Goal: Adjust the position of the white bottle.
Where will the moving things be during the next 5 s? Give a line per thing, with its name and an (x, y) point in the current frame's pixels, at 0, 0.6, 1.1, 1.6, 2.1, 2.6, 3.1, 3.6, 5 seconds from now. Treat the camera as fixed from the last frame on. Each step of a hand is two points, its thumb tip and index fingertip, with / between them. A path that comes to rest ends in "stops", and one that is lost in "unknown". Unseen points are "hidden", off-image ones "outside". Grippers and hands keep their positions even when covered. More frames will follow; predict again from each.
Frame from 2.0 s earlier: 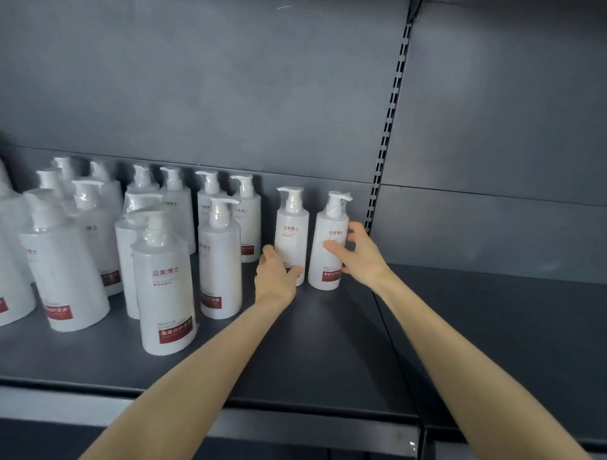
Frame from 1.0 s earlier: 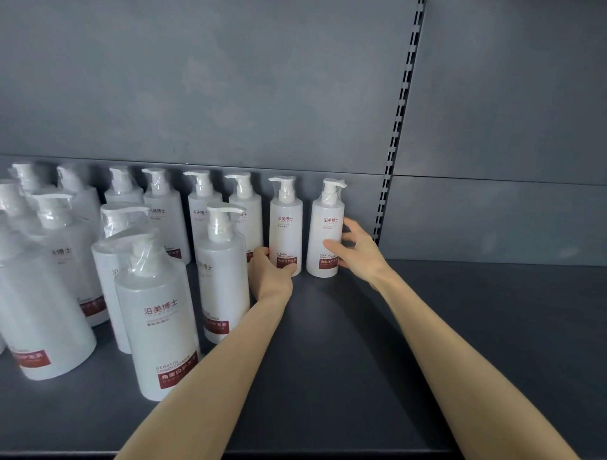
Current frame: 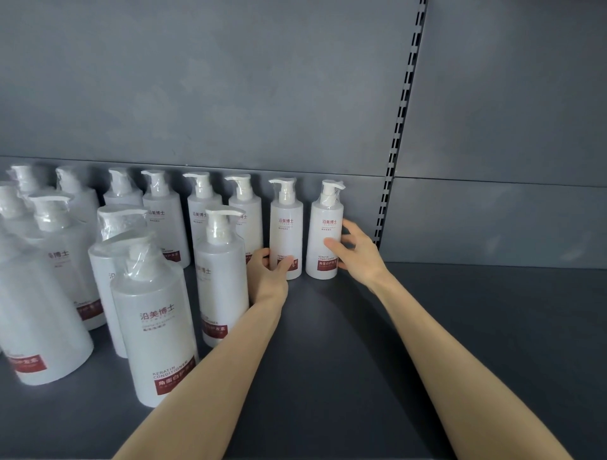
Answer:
white pump bottle with red label: (285, 230) (287, 229) (287, 228) (287, 228) (282, 193) stops
white pump bottle with red label: (325, 231) (324, 231) (325, 231) (324, 219) stops
white pump bottle with red label: (11, 206) (11, 206) (11, 206) (11, 206) (11, 206) (11, 206) (11, 206) (11, 206) outside
left hand: (289, 255)/(271, 250) (291, 256)/(270, 248) (291, 256)/(270, 248) (285, 257)/(283, 270) (309, 289)/(297, 271) (40, 354)/(50, 286) outside outside outside
right hand: (324, 240)/(333, 218) (324, 239)/(333, 217) (324, 239)/(334, 217) (330, 250)/(338, 226) (344, 277)/(346, 261) (215, 314)/(227, 272) outside outside (5, 209)/(18, 193)

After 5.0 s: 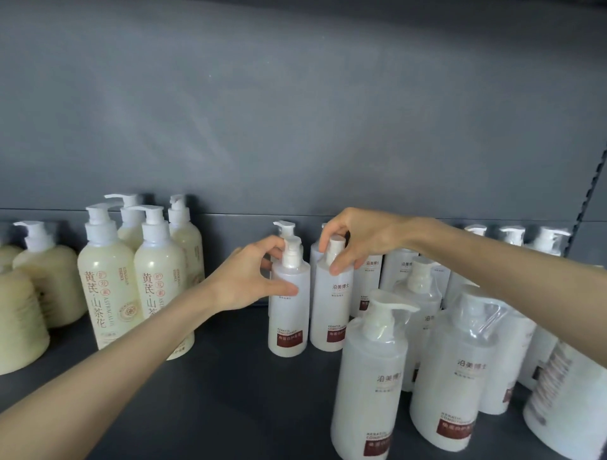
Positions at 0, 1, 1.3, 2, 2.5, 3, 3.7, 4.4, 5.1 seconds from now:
white pump bottle with red label: (371, 384) (371, 384) (371, 384) (371, 384) (371, 386) (373, 392) outside outside (551, 298)
white pump bottle with red label: (453, 375) (453, 375) (453, 375) (453, 375) (454, 372) (451, 372) outside outside (588, 297)
left hand: (298, 291)/(294, 252) (293, 287)/(294, 257) (291, 286)/(285, 261) (398, 296)/(362, 276) (410, 409)/(353, 346) (407, 428)/(372, 376) outside outside (574, 329)/(533, 307)
right hand: (330, 271)/(321, 254) (327, 267)/(314, 249) (335, 260)/(317, 238) (474, 272)/(463, 252) (486, 372)/(478, 297) (460, 386)/(465, 344) outside outside (596, 313)/(577, 272)

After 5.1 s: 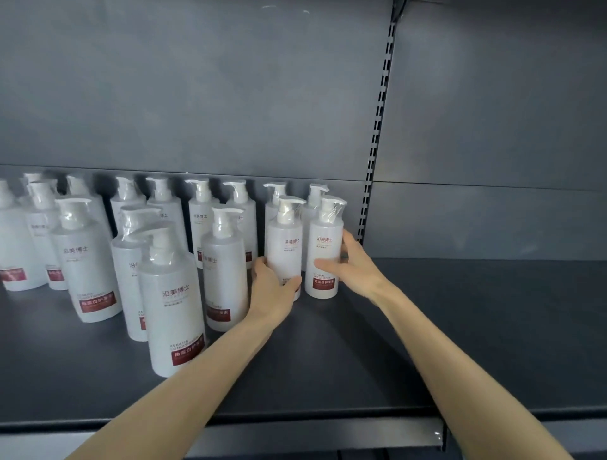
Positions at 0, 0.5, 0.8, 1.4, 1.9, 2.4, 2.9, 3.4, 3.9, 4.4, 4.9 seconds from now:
white pump bottle with red label: (284, 248) (279, 241) (279, 241) (278, 242) (254, 207) stops
white pump bottle with red label: (324, 249) (316, 245) (316, 245) (315, 245) (313, 239) stops
white pump bottle with red label: (85, 264) (85, 264) (85, 264) (85, 264) (85, 264) (85, 264) (85, 264) (77, 261) (70, 259) (94, 245) (98, 242)
white pump bottle with red label: (130, 276) (130, 276) (130, 276) (130, 276) (130, 276) (130, 276) (130, 276) (118, 275) (118, 266) (138, 248) (140, 242)
left hand: (296, 278)/(272, 258) (288, 271)/(269, 258) (286, 269)/(271, 256) (288, 280)/(266, 259) (260, 328)/(253, 303) (72, 292)/(70, 276) (62, 264)/(51, 217) (76, 262)/(72, 223) (65, 292)/(54, 266) (89, 281)/(84, 259) (100, 273)/(88, 268)
right hand: (311, 262)/(325, 226) (312, 263)/(324, 237) (313, 262)/(325, 235) (318, 271)/(326, 245) (288, 298)/(290, 282) (122, 255)/(178, 213) (99, 232)/(136, 188) (98, 245)/(118, 218) (87, 253)/(150, 193) (119, 250)/(165, 219) (127, 257)/(158, 232)

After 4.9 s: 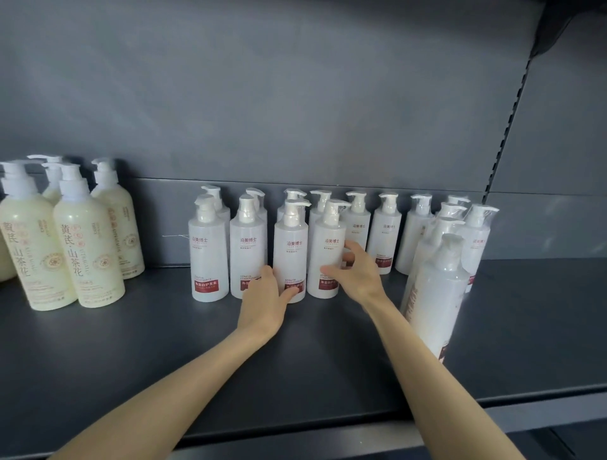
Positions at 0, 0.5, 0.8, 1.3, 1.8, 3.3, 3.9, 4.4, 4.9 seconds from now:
white pump bottle with red label: (290, 252) (291, 249) (293, 250) (293, 249) (293, 249) (298, 249) (303, 246) stops
left hand: (296, 282)/(278, 278) (296, 279)/(277, 277) (296, 279)/(278, 273) (297, 279)/(278, 272) (296, 280)/(278, 273) (299, 280)/(280, 272) (292, 310)/(284, 301) (365, 313)/(341, 272) (475, 312)/(421, 248)
right hand: (322, 266)/(336, 242) (320, 265)/(335, 241) (323, 264)/(339, 239) (322, 265)/(338, 239) (323, 265)/(340, 238) (327, 265)/(343, 236) (338, 290)/(340, 279) (405, 289)/(395, 257) (506, 268)/(489, 234)

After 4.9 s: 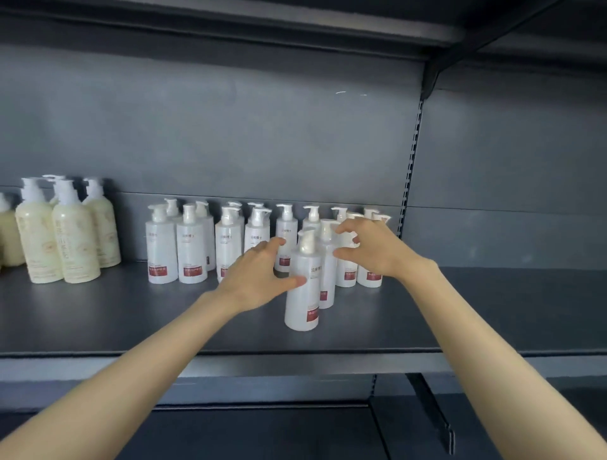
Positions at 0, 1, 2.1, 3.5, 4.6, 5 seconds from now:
white pump bottle with red label: (303, 284) (289, 262) (288, 249) stops
white pump bottle with red label: (327, 267) (321, 258) (314, 249) stops
left hand: (306, 275)/(285, 235) (297, 268)/(281, 245) (292, 269)/(278, 257) (291, 269)/(276, 265) stops
right hand: (333, 246)/(335, 226) (317, 252)/(325, 237) (313, 254)/(322, 235) (313, 262)/(323, 243) (313, 252)/(323, 237) (312, 252)/(323, 237)

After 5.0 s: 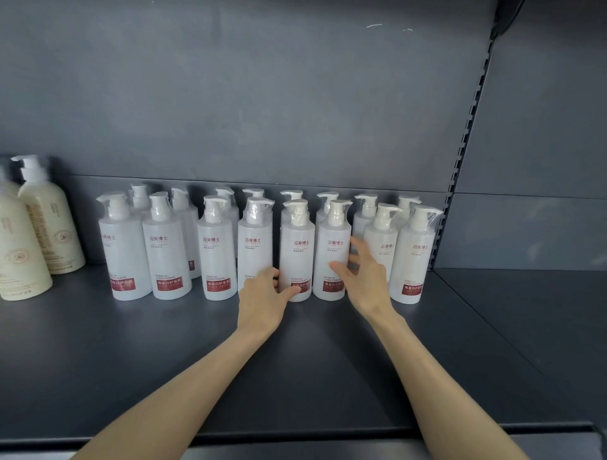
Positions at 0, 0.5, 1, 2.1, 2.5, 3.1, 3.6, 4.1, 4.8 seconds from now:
left hand: (299, 283)/(282, 275) (298, 282)/(281, 275) (298, 283)/(281, 275) (303, 272)/(295, 274) (378, 277)/(355, 255) (389, 280)/(363, 258) stops
right hand: (330, 261)/(345, 238) (331, 261)/(346, 237) (331, 261)/(345, 237) (366, 257)/(372, 251) (417, 256)/(435, 235) (408, 258)/(415, 239) stops

